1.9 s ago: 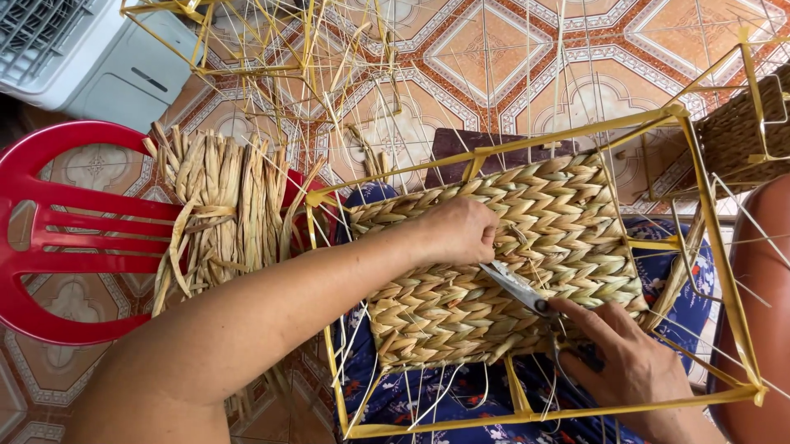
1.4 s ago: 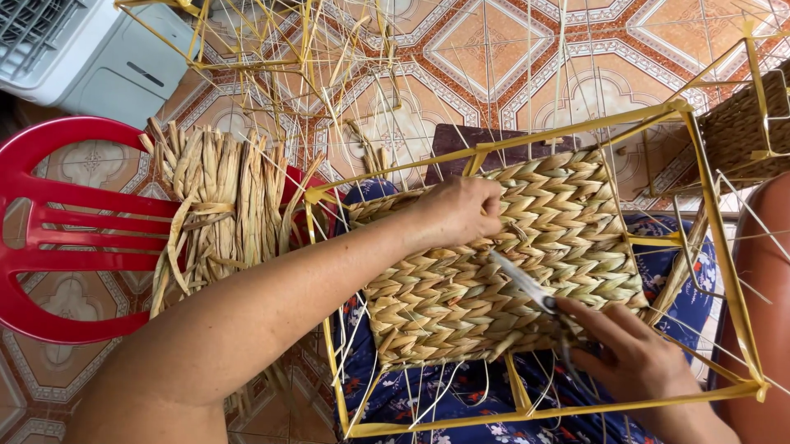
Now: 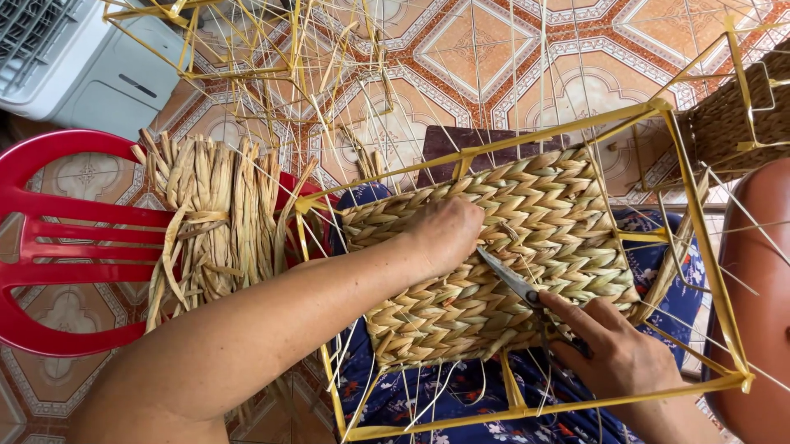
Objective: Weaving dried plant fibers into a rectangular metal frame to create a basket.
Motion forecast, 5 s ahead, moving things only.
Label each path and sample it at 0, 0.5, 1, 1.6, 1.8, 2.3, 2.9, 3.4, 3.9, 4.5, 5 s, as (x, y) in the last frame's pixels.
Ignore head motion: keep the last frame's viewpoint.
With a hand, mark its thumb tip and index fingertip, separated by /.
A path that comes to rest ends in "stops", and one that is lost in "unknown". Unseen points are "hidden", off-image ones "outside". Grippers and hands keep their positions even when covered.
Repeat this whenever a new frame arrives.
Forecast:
metal scissors: (527, 291) (519, 286) (535, 317) (482, 307) (488, 310) (628, 354) (647, 436) (606, 380) (651, 412) (603, 378) (585, 377)
left hand: (464, 232)/(462, 233) (473, 251)/(460, 243) (441, 280)/(451, 275) (440, 260)/(443, 261) (440, 263)/(439, 264) (425, 251)/(448, 256) (390, 317)/(397, 295) (505, 334)/(506, 334) (514, 313)/(509, 313) (518, 316)/(515, 313) (537, 315)/(530, 304)
right hand: (547, 351)/(535, 286) (539, 346)/(533, 286) (571, 368)/(554, 299) (524, 351)/(490, 290) (531, 356)/(502, 297) (652, 406)/(648, 354) outside/(705, 426) outside/(636, 382) outside/(663, 399) outside/(636, 383) (625, 439)/(612, 379)

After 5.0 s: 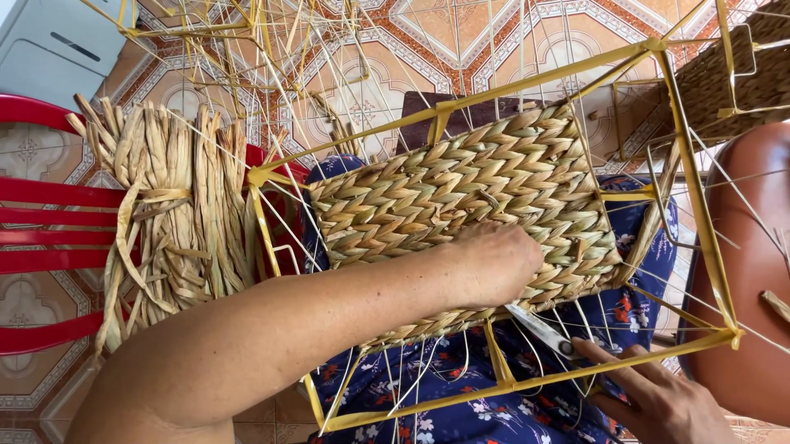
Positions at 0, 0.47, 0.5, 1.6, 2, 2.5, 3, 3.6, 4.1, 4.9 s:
metal scissors: (559, 344) (562, 342) (560, 341) (564, 330) (559, 330) (589, 336) (507, 307) (496, 300) (482, 294) (531, 306)
left hand: (512, 286)/(506, 276) (522, 301)/(508, 281) (524, 302)/(508, 282) (514, 305)/(514, 288) (517, 298)/(514, 285) (510, 273)/(495, 269) (280, 259)/(308, 264) (310, 258)/(325, 264) (337, 258)/(356, 256) (458, 263)/(465, 266)
right hand: (596, 400)/(585, 344) (592, 399)/(585, 335) (592, 398)/(584, 336) (596, 391)/(590, 332) (590, 387)/(581, 330) (611, 391)/(606, 335) (563, 359)/(533, 300) (542, 350)/(515, 293) (513, 344)/(493, 287) (586, 365)/(555, 312)

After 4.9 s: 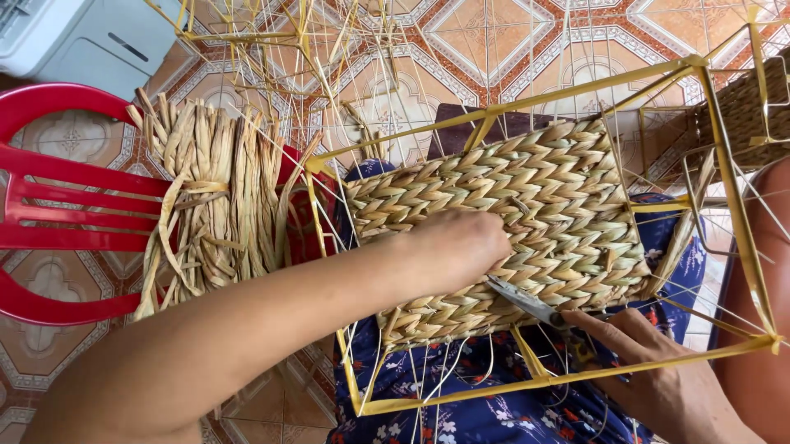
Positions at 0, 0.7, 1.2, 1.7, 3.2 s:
metal scissors: (548, 314) (543, 308) (539, 302) (552, 308) (514, 311)
left hand: (482, 264)/(487, 268) (464, 260)/(466, 253) (465, 258)/(468, 255) (450, 268)/(452, 259) (433, 246)/(436, 244)
right hand: (602, 376)/(573, 321) (586, 362)/(566, 302) (586, 356)/(557, 299) (587, 356)/(562, 297) (562, 354)/(529, 297)

